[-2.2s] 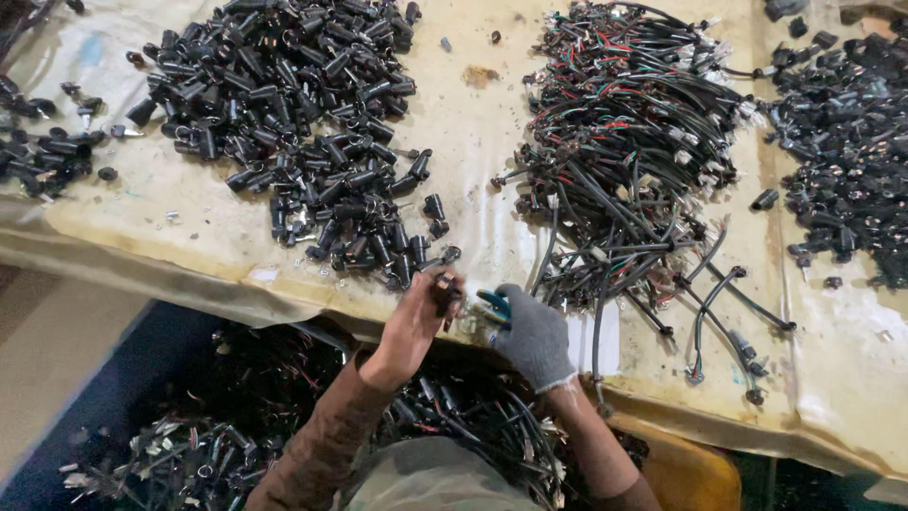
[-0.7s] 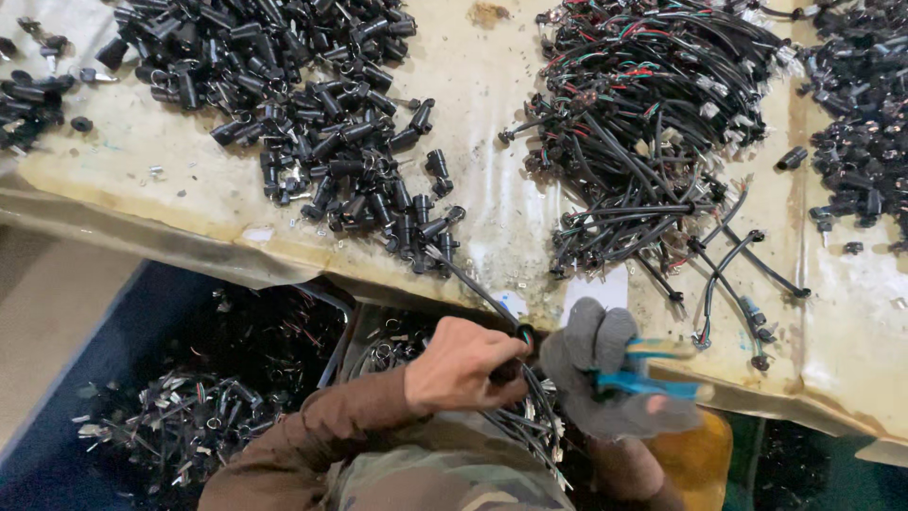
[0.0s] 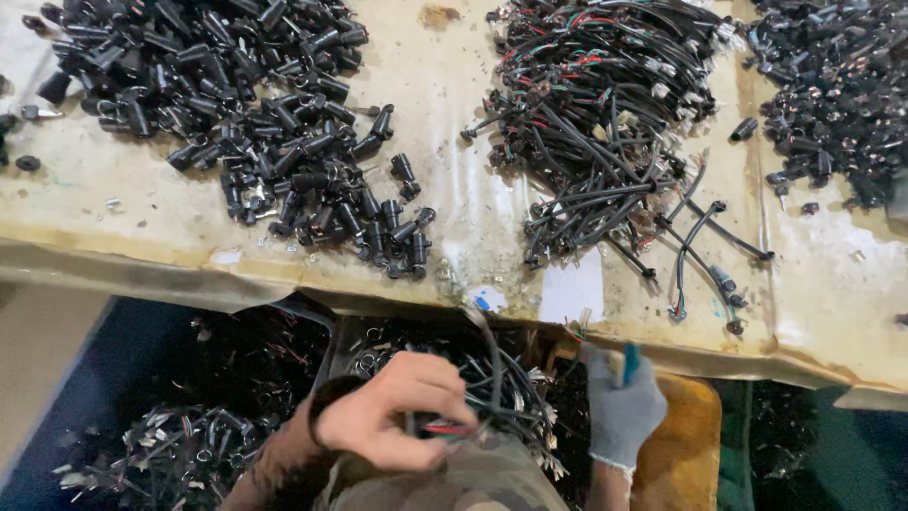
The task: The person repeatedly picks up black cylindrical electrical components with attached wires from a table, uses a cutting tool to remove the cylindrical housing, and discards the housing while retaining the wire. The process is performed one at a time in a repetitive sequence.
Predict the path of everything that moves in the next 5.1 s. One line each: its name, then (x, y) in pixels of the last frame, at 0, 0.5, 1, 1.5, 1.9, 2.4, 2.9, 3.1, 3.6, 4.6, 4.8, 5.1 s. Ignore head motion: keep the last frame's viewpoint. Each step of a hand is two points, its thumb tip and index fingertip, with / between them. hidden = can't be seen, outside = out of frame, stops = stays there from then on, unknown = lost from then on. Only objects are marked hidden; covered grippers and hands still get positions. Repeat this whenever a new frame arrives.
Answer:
blue-handled cutting pliers: (624, 363) (770, 381) (557, 281) (488, 281) (494, 279) (559, 330) (510, 335) (508, 328) (520, 353) (616, 379) (589, 373) (613, 225)
black cable with coloured leads: hidden (689, 364) (535, 233) (592, 196) (592, 196) (592, 196) (592, 196) (592, 196) (592, 196) (592, 196) (592, 196) hidden
black cylindrical housing: hidden hidden hidden hidden (428, 244) (464, 314) (473, 348) (467, 343) (472, 352) (497, 409) (488, 398) (419, 407)
black cable with coloured leads: hidden hidden hidden hidden hidden (523, 263) (501, 267) (490, 278) (498, 280) (531, 325) (533, 316) (477, 450)
left hand: (443, 445)/(466, 423) (428, 417)/(438, 385) (437, 384)/(441, 354) (437, 267)/(405, 250) (452, 250)/(430, 234) (499, 343)/(488, 307) (483, 369)/(467, 340) (481, 357)/(472, 330) (484, 372)/(471, 335) (515, 426)/(511, 398) (515, 423)/(514, 394) (444, 423)/(465, 408)
right hand: (591, 345)/(613, 360) (716, 349)/(708, 367) (523, 279)/(537, 271) (486, 288)/(493, 268) (495, 286)/(498, 270) (524, 323)/(531, 313) (485, 348)/(489, 325) (484, 332)/(490, 324) (494, 354)/(497, 337) (605, 395)/(571, 403) (573, 384)/(549, 395) (573, 220)/(584, 223)

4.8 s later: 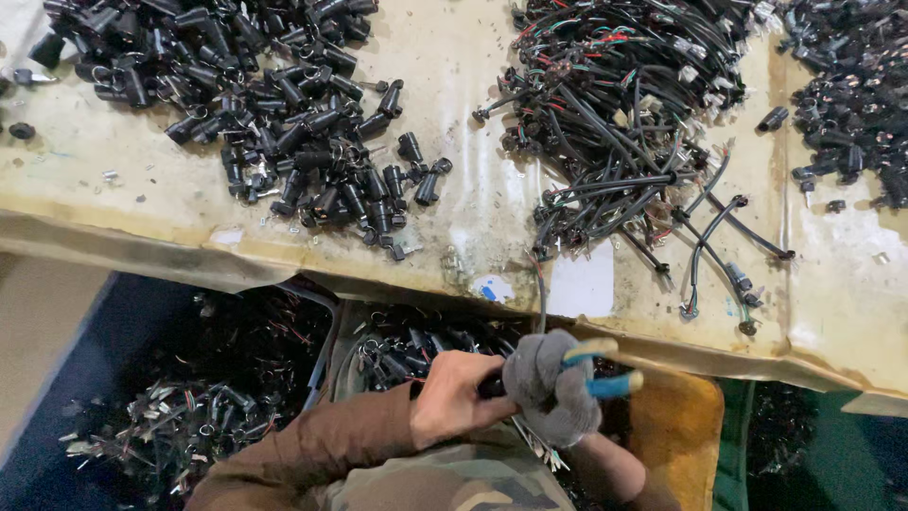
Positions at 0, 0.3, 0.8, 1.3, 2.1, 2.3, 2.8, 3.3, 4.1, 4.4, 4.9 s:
blue-handled cutting pliers: (599, 369) (632, 214) (590, 225) (487, 263) (515, 313) (540, 344) (732, 473) (590, 303) (658, 243) (537, 280) (534, 308)
black cylindrical housing: (491, 385) (421, 391) hidden hidden hidden hidden hidden hidden hidden hidden hidden
black cable with coloured leads: (542, 305) (478, 438) hidden hidden hidden hidden hidden hidden hidden hidden hidden
black cylindrical housing: (427, 186) (427, 186) (427, 186) (432, 220) (466, 329) (468, 334) (409, 242) hidden hidden hidden hidden
black cable with grommet: hidden hidden hidden hidden (510, 255) (504, 255) (710, 367) hidden hidden hidden hidden
black cylindrical housing: hidden hidden hidden hidden hidden hidden hidden hidden hidden (416, 277) (487, 326)
left hand: (518, 411)/(518, 383) (445, 409)/(467, 395) (451, 279)/(446, 244) (451, 231)/(441, 212) (487, 346)/(485, 315) (491, 360)/(493, 323) (427, 249)/(419, 232) (342, 159)/(323, 159) (395, 190)/(379, 164) (439, 285)/(437, 254) (492, 347)/(478, 318)
right hand: (581, 380)/(555, 387) (590, 207)/(601, 210) (558, 212)/(563, 207) (488, 276)/(498, 257) (484, 323)/(500, 305) (499, 332)/(511, 317) (672, 426)/(694, 427) (589, 298)/(587, 286) (603, 222)/(602, 218) (507, 279)/(508, 264) (494, 325)/(502, 304)

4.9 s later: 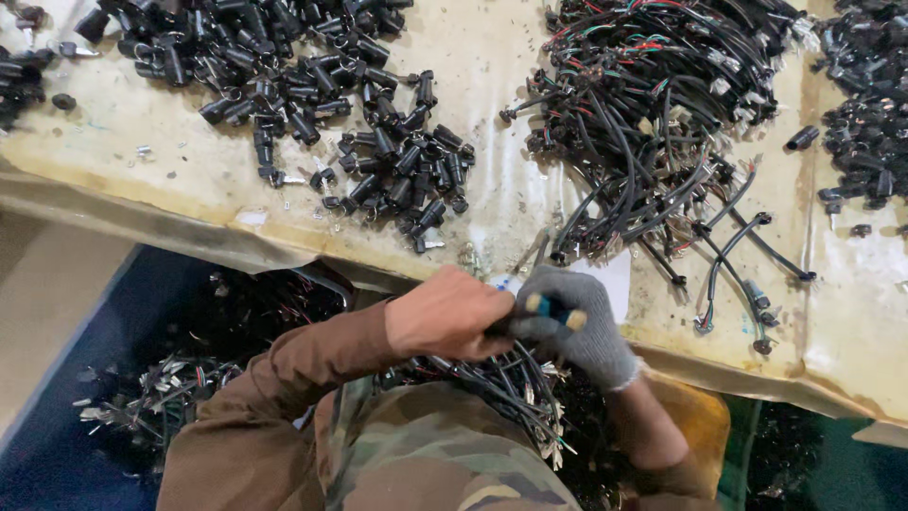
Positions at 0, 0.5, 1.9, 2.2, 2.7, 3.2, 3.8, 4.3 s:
blue-handled cutting pliers: (550, 311) (553, 324) (621, 271) (561, 268) (531, 270) (567, 281) (559, 299) (574, 339)
black cylindrical housing: (501, 325) (496, 328) (428, 345) hidden hidden hidden hidden hidden
black cable with white connector: (536, 258) (531, 273) (540, 361) (521, 359) (500, 373) hidden hidden hidden
black cable with coloured leads: hidden hidden hidden hidden hidden (582, 233) (536, 243) (571, 255)
left hand: (505, 347)/(492, 316) (500, 347)/(501, 315) (438, 376)/(469, 369) (432, 392)/(466, 387) (476, 337)/(486, 323) (512, 276)/(522, 243) (506, 308)/(511, 287) (502, 286)/(504, 262)
right hand: (510, 325)/(518, 305) (514, 327)/(520, 311) (591, 271)/(595, 255) (558, 259)/(552, 248) (520, 274)/(535, 254) (538, 276)/(547, 262) (520, 307)/(523, 282) (539, 312)/(546, 303)

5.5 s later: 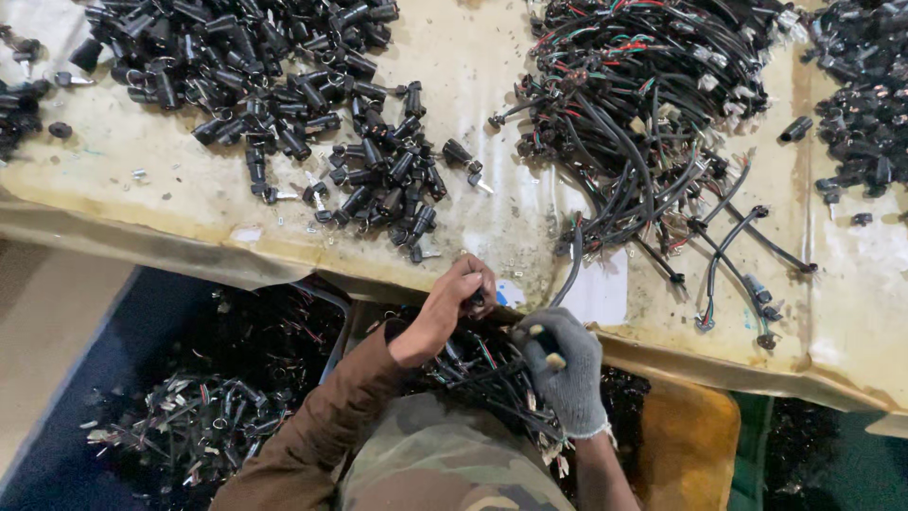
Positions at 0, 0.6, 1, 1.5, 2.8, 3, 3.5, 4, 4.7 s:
blue-handled cutting pliers: (546, 345) (538, 323) (619, 382) (591, 432) (572, 302) (527, 266) (671, 311) (692, 276) (520, 245)
black cable with coloured leads: (572, 274) (517, 258) (530, 312) (547, 312) (520, 362) hidden hidden hidden hidden
black cylindrical housing: (474, 299) (485, 337) (509, 412) (506, 393) hidden hidden hidden hidden hidden
black cylindrical housing with key: (458, 153) (458, 153) (458, 153) (458, 153) (471, 181) (477, 221) (494, 301) (490, 312) (491, 333)
black cable with end cap: hidden hidden hidden hidden hidden hidden (627, 223) (619, 198) (611, 196)
left hand: (478, 278)/(486, 285) (498, 366)/(488, 337) (521, 424)/(517, 401) (527, 418)/(535, 389) (462, 196)/(458, 174) (479, 232)/(468, 208) (516, 336)/(511, 307) (482, 303)/(488, 315) (510, 338)/(505, 329)
right hand: (521, 331)/(530, 321) (500, 330)/(507, 315) (600, 408)/(590, 389) (543, 444)/(547, 420) (539, 301)/(549, 289) (521, 278)/(527, 254) (589, 294)/(606, 286) (650, 259)/(652, 263) (508, 252)/(521, 226)

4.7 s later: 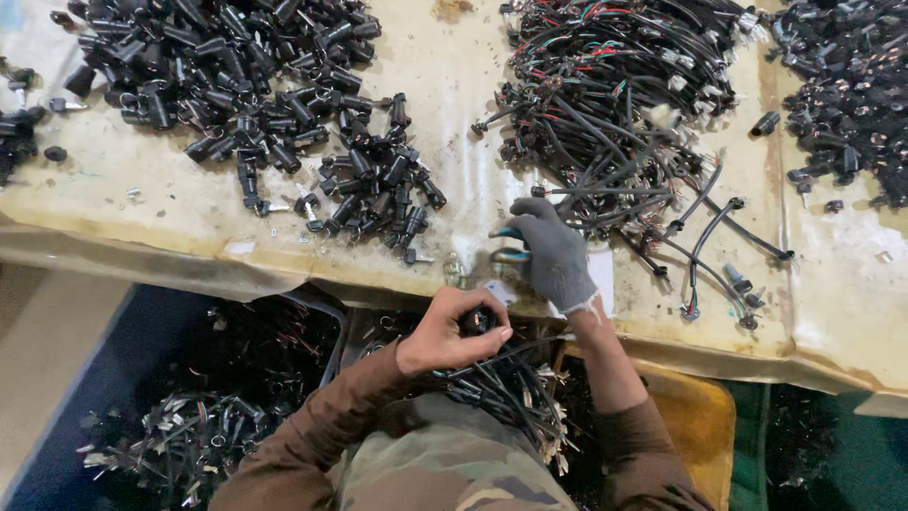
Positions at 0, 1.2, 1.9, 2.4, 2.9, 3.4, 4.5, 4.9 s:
blue-handled cutting pliers: (511, 244) (529, 389) (860, 196) (870, 205) (860, 184) (869, 224) (556, 315) (543, 321)
black cylindrical housing with key: (478, 321) (491, 377) (460, 292) (470, 257) (467, 259) (466, 268) (505, 303) (502, 322)
left hand: (505, 334)/(499, 326) (477, 387)/(497, 345) (466, 303)/(468, 284) (464, 287)/(464, 272) (459, 292)/(458, 277) (460, 289)/(461, 277) (509, 325)/(500, 303) (512, 346)/(516, 316)
right hand: (499, 251)/(511, 225) (500, 371)/(512, 363) (820, 187)/(847, 201) (852, 199)/(869, 215) (838, 184)/(879, 194) (824, 215)/(831, 221) (519, 319)/(517, 305) (512, 330)/(512, 319)

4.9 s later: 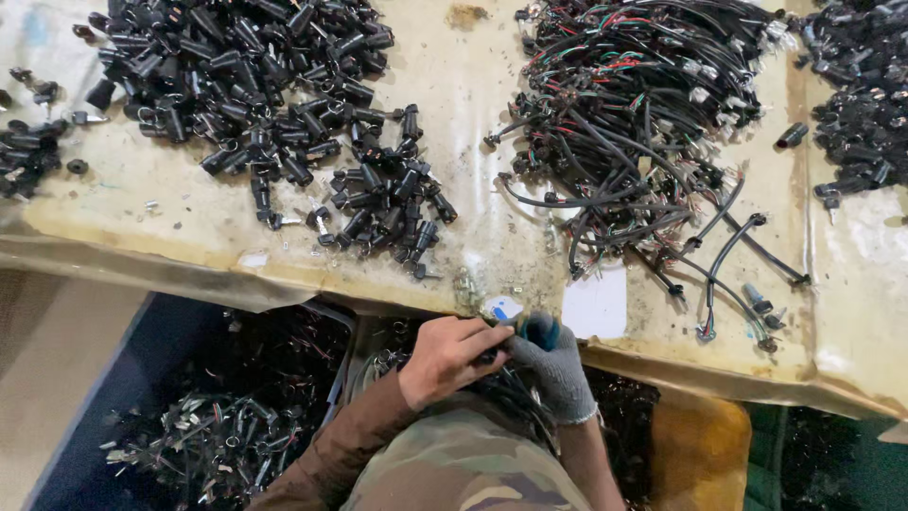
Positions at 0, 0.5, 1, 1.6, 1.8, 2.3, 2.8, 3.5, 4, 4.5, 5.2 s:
blue-handled cutting pliers: (539, 331) (565, 328) (544, 353) (536, 361) (521, 385) (489, 175) (610, 261) (519, 332) (513, 366) (611, 362) (646, 264)
black cylindrical housing with key: (485, 352) (479, 334) (491, 353) (482, 358) (439, 322) (448, 327) (441, 330) (475, 338) (474, 380) (487, 371) (452, 372)
curved black cable with grommet: (550, 203) (550, 203) (550, 203) (550, 203) (552, 200) (557, 192) (575, 213) (518, 265) (489, 279) (535, 294) (526, 344)
left hand: (506, 357)/(510, 328) (494, 354)/(503, 307) (481, 367)/(508, 316) (483, 376)/(494, 327) (456, 333)/(445, 304) (432, 312)/(462, 304) (442, 316)/(454, 321) (488, 349)/(489, 323) (482, 405)/(470, 381) (503, 385)/(505, 361) (463, 394)/(482, 382)
right hand: (507, 339)/(509, 327) (530, 324)/(531, 333) (518, 366)/(516, 344) (507, 370)/(501, 355) (493, 393)/(494, 375) (481, 180)/(501, 170) (579, 238)/(581, 244) (486, 328)/(499, 319) (487, 388)/(495, 358) (621, 362)/(578, 357) (607, 245)/(596, 265)

